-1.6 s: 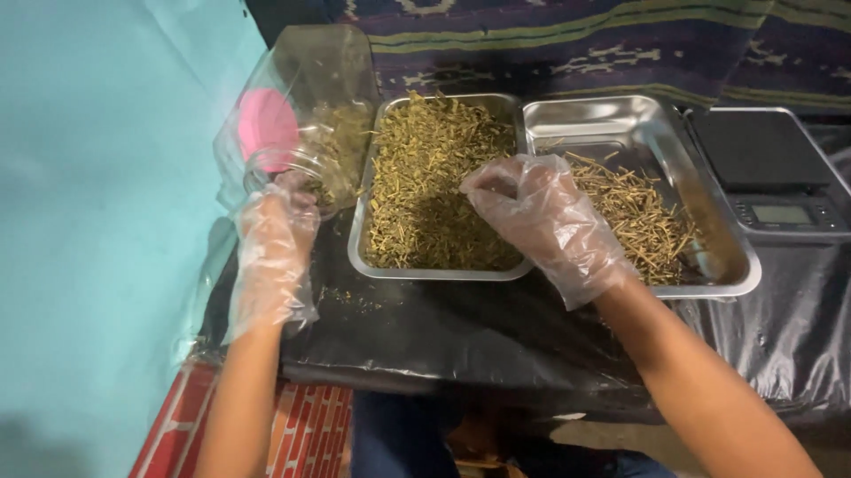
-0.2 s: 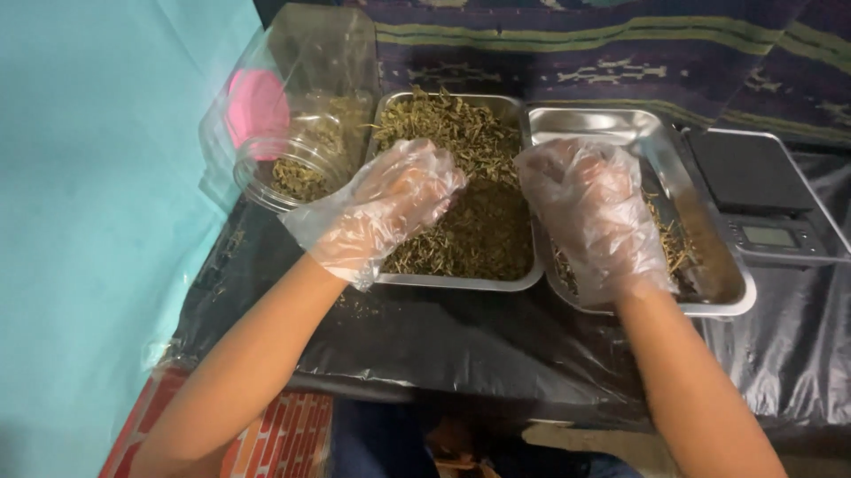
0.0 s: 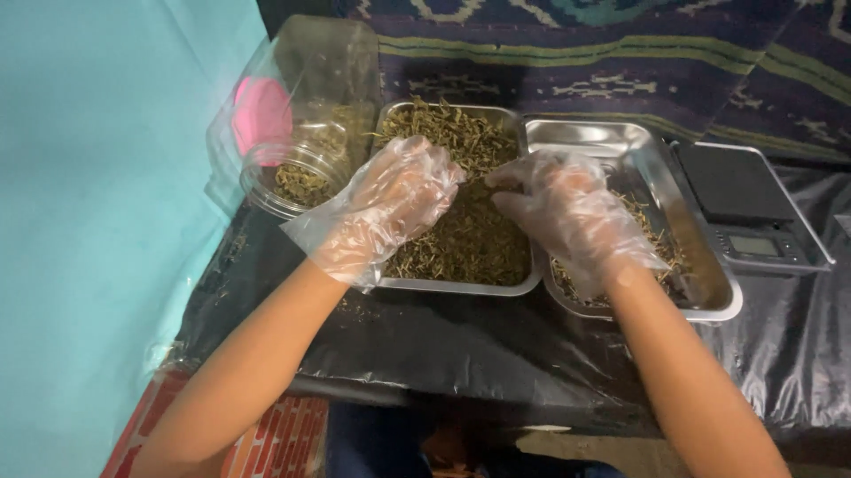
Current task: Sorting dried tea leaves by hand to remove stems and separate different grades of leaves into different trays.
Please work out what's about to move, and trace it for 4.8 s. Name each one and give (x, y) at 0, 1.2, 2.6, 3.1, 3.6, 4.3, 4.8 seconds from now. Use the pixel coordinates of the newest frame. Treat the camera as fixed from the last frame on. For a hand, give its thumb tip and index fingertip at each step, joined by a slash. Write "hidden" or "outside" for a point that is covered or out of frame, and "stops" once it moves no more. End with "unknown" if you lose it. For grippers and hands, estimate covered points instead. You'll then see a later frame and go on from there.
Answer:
small bunch of dried tea leaves: (455, 178) (473, 187) (374, 210) (364, 203) (303, 191) hidden hidden
left hand: (404, 145)/(434, 154) (408, 155)/(434, 172) (371, 204)/(358, 218) (336, 178)/(326, 182) (346, 220)/(340, 221) (414, 191)/(416, 183) (423, 175)/(433, 175)
right hand: (485, 201)/(494, 192) (559, 183)/(543, 167) (537, 188)/(534, 198) (506, 189)/(509, 191) (504, 192)/(500, 197) (497, 199)/(502, 206) (491, 194)/(492, 193)

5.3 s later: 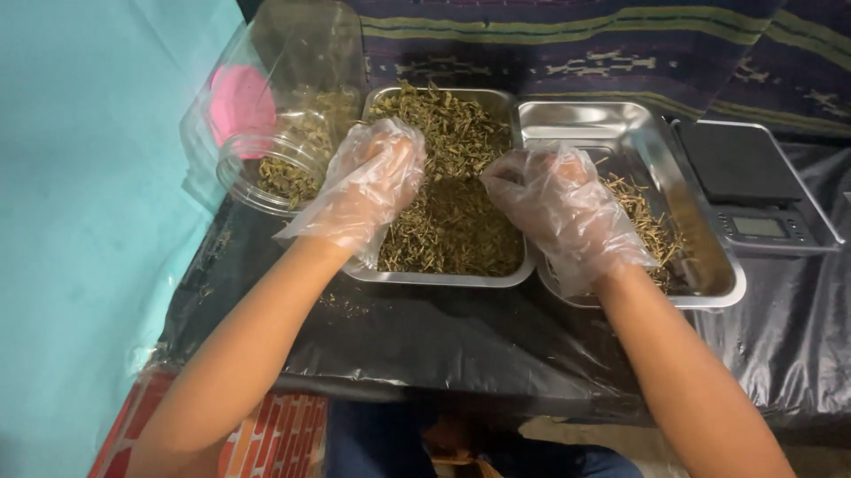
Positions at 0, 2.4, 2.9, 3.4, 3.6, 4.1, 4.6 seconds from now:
thin dried tea stem: hidden hidden (494, 165) (568, 158) hidden hidden hidden
left hand: (413, 164)/(412, 162) (475, 169)/(471, 150) (423, 140)/(430, 134) (426, 157)/(443, 134) (423, 163)/(432, 132) (429, 184)/(428, 145) (410, 138)/(417, 116)
right hand: (488, 179)/(489, 179) (550, 161)/(569, 155) (508, 168)/(514, 168) (571, 164)/(587, 160) (480, 174)/(487, 168) (449, 154)/(467, 145) (467, 161)/(476, 154)

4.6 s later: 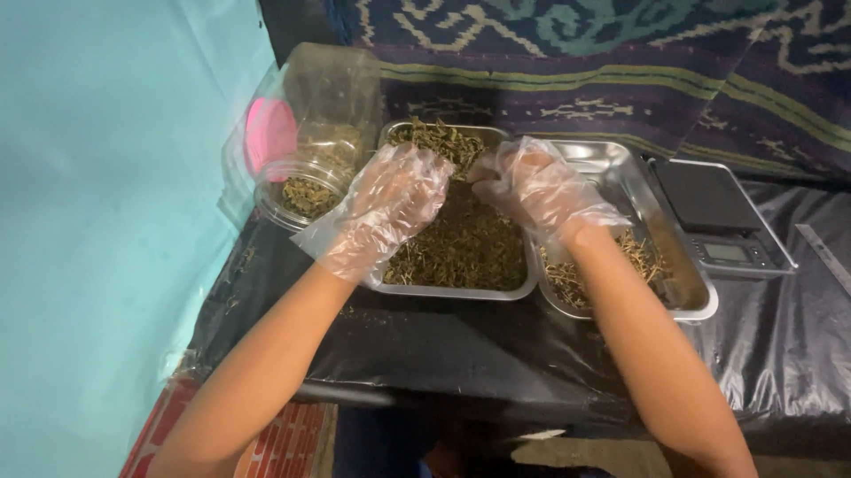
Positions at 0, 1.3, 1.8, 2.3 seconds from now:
left hand: (417, 172)/(425, 153) (434, 186)/(437, 186) (445, 196)/(440, 162) (402, 167)/(435, 159)
right hand: (474, 193)/(481, 187) (470, 248)/(474, 176) (484, 206)/(487, 200) (484, 207)/(487, 206)

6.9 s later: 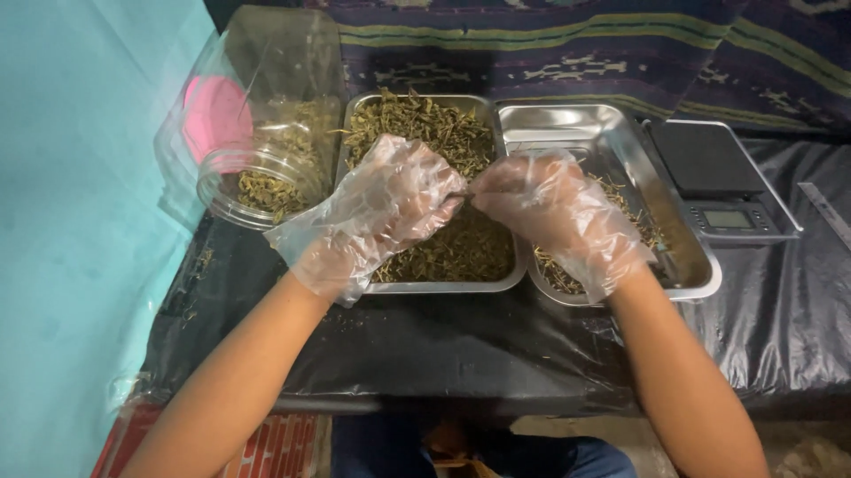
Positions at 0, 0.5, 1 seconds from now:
thin dried tea stem: (468, 194) (502, 175) hidden
left hand: (396, 154)/(415, 149) (448, 193)/(441, 176) (367, 120)/(410, 117)
right hand: (482, 193)/(480, 192) (566, 146)/(572, 148) (490, 208)/(480, 207)

